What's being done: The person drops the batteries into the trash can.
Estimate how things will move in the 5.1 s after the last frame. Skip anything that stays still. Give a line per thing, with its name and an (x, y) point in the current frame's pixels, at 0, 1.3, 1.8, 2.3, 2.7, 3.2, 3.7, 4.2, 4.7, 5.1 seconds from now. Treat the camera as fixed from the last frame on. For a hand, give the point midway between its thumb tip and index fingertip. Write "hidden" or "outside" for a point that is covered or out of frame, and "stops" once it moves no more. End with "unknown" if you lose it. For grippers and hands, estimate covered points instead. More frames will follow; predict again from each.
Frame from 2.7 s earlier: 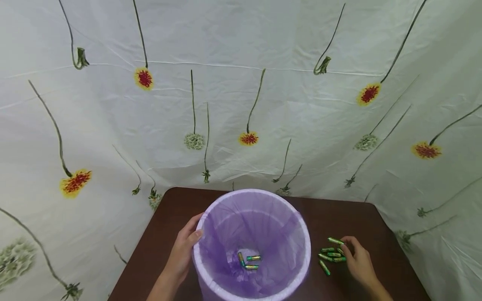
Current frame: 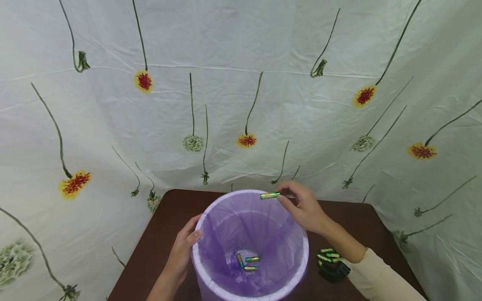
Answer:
green and gold battery: (270, 196) (235, 284) stops
green and gold battery: (320, 263) (320, 263) (320, 263) (320, 263) (320, 263) (324, 267) (326, 268) (327, 266) (326, 253) (327, 240)
right hand: (267, 195) (294, 201) (310, 212) (317, 232) (313, 262) (316, 270) (319, 269) (319, 266) (319, 253) (319, 240)

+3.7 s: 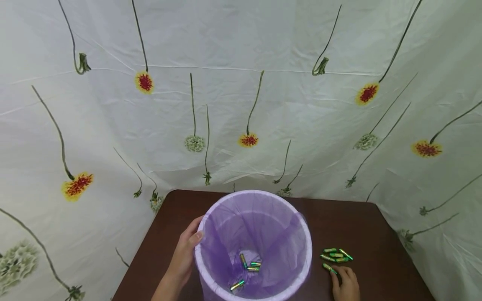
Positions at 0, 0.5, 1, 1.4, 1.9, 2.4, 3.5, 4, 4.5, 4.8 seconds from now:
green and gold battery: (329, 268) (330, 266) (329, 254) (329, 240) (330, 224) (325, 212) (275, 193) (252, 252) hidden hidden
right hand: (322, 269) (322, 266) (322, 253) (322, 241) (323, 225) (318, 213) (269, 192) (261, 187) (268, 194) (274, 194)

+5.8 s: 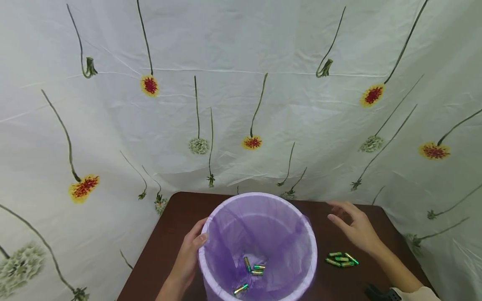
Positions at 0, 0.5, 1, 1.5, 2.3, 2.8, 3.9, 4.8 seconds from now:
green and gold battery: (333, 263) (333, 263) (333, 263) (333, 263) (330, 262) (334, 260) (338, 245) (331, 225)
right hand: (318, 209) (327, 222) (328, 240) (323, 259) (323, 263) (327, 260) (332, 245) (325, 225)

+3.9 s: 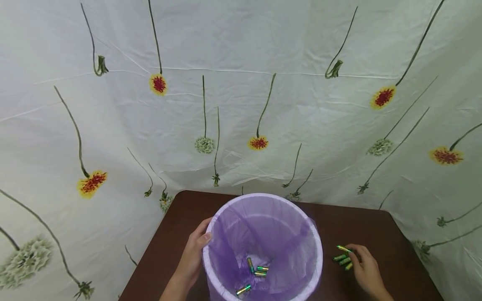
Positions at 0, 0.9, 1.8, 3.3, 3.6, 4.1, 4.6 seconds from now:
green and gold battery: (344, 249) (338, 229) (316, 203) (273, 272) stops
right hand: (337, 249) (331, 228) (309, 203) (276, 196) (280, 198) (295, 202) (311, 206)

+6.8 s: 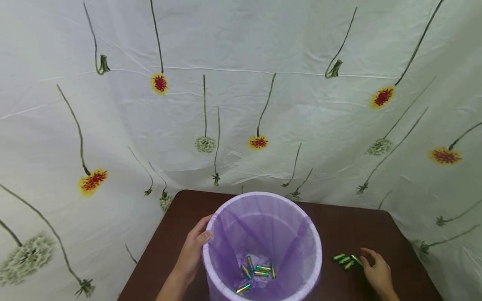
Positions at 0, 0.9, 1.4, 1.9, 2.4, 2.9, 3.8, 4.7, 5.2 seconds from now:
green and gold battery: (357, 260) (360, 259) (362, 258) (366, 252) (362, 243) (353, 229) (333, 199) (288, 196) (264, 283)
right hand: (351, 252) (352, 260) (355, 258) (357, 252) (352, 242) (343, 228) (323, 200) (279, 198) (267, 191)

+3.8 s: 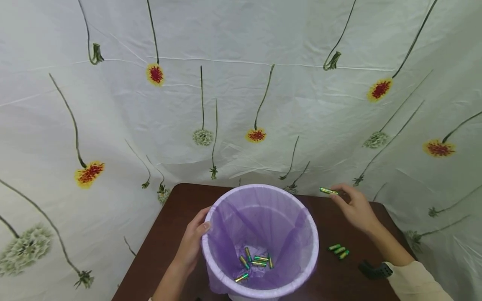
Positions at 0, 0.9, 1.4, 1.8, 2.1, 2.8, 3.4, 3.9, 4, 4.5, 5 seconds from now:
green and gold battery: (329, 191) (285, 188) (261, 273) stops
right hand: (320, 192) (276, 190) (264, 184) (271, 185) (279, 187) (310, 198) (328, 210) (333, 224) (333, 229) (335, 244) (334, 254)

